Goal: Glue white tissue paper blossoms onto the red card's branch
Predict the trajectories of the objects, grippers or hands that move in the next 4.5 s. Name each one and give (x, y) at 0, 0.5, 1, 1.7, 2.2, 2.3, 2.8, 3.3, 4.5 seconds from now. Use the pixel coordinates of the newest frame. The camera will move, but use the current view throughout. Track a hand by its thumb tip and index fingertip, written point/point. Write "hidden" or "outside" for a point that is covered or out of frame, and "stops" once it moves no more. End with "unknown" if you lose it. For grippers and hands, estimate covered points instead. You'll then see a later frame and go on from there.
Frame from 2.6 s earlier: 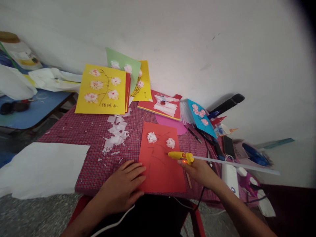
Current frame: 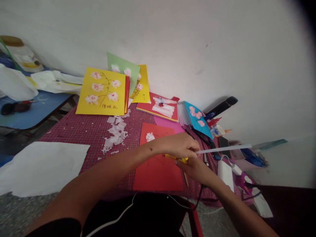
left hand: (195, 157)/(189, 158) (193, 156)/(191, 160) (192, 157)/(190, 160) (195, 158)/(188, 160) (199, 160)/(193, 161) (198, 159)/(192, 161) (196, 158)/(190, 160) (196, 155)/(191, 158) (141, 186)/(146, 187)
right hand: (176, 160)/(172, 154) (176, 160)/(173, 155) (178, 160)/(174, 159) (180, 160)/(177, 163) (180, 160)/(175, 159) (180, 161)/(175, 159) (180, 161)/(177, 162) (179, 159)/(175, 158) (178, 161)/(171, 158)

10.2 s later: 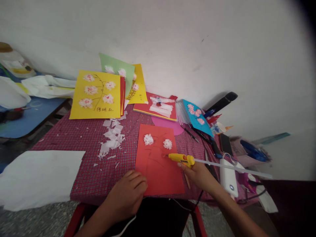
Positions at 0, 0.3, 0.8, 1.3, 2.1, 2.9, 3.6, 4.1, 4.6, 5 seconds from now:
thin wooden stick tool: (187, 180) (187, 180) (187, 180) (187, 180) (184, 172) (184, 169) (197, 188) (195, 183) (194, 177) (193, 180)
left hand: (141, 190)/(147, 190) (141, 190)/(147, 190) (141, 189)/(147, 190) (142, 189)/(148, 190) (132, 188)/(136, 188) (142, 196)/(146, 197) (136, 190)/(141, 189) (103, 153)/(105, 148) (103, 148)/(101, 150) (101, 146)/(102, 150)
right hand: (179, 164)/(177, 165) (178, 164)/(173, 162) (181, 164)/(180, 164) (187, 158)/(186, 168) (185, 167)/(185, 167) (187, 173)/(185, 170) (195, 185)/(189, 185) unknown

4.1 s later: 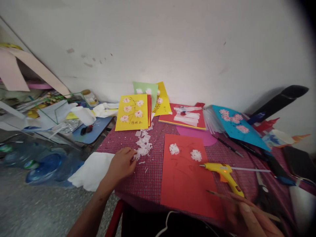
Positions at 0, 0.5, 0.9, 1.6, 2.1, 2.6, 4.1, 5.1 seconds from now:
thin wooden stick tool: (236, 207) (232, 199) (230, 201) (193, 186) (197, 184) (208, 200) (199, 153) (197, 160)
small white tissue piece: hidden (135, 154) (136, 156) (163, 170) (168, 179) (179, 195) (193, 166) (193, 165)
left hand: (136, 157)/(137, 154) (136, 154)/(135, 155) (135, 152)/(135, 155) (162, 169)/(162, 172) (168, 180)/(168, 180) (179, 194)/(178, 199) (188, 163)/(191, 166) (188, 163)/(192, 165)

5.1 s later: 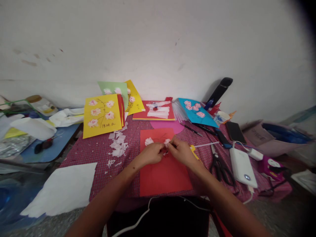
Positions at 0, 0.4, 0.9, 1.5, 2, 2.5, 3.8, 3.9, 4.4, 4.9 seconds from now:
thin wooden stick tool: (167, 147) (167, 148) (169, 148) (186, 162) (186, 162) (185, 162) (177, 167) (178, 166) (181, 169) (172, 151)
small white tissue piece: hidden hidden hidden hidden hidden (121, 137) (156, 158) (156, 160) (162, 172) (165, 156)
left hand: (162, 153)/(166, 153) (165, 153)/(164, 153) (164, 153)/(164, 155) (130, 150)/(132, 151) (120, 140)/(122, 141) (118, 141)/(120, 140) (155, 161)/(155, 162) (155, 164)/(156, 164) (162, 172)/(163, 176) (162, 156)/(163, 158)
right hand: (168, 144)/(168, 148) (169, 144)/(169, 149) (170, 145)/(169, 148) (183, 161)/(180, 159) (182, 162)/(181, 160) (181, 162)/(180, 160) (172, 168)/(170, 164) (174, 167)/(171, 163) (179, 169)/(177, 166) (168, 149)/(167, 154)

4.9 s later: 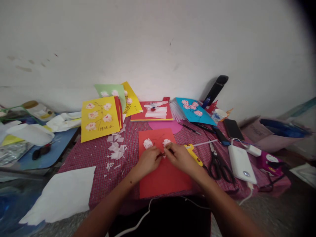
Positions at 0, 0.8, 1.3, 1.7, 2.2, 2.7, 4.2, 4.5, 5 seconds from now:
thin wooden stick tool: (170, 151) (166, 151) (168, 151) (177, 150) (184, 163) (184, 164) (180, 165) (176, 150) (173, 149)
small white tissue piece: hidden hidden hidden hidden hidden (115, 146) (168, 166) (170, 154) (169, 155)
left hand: (161, 156)/(162, 158) (159, 154)/(161, 155) (159, 155)/(160, 156) (156, 160)/(159, 159) (113, 153)/(116, 152) (114, 149)/(115, 152) (167, 166)/(169, 169) (168, 153)/(168, 157) (167, 153)/(167, 156)
right hand: (166, 149)/(165, 154) (164, 149)/(164, 153) (165, 151)/(163, 155) (174, 152)/(172, 152) (181, 165)/(180, 163) (181, 165)/(180, 163) (180, 165)/(177, 165) (174, 148)/(172, 151) (171, 148)/(170, 152)

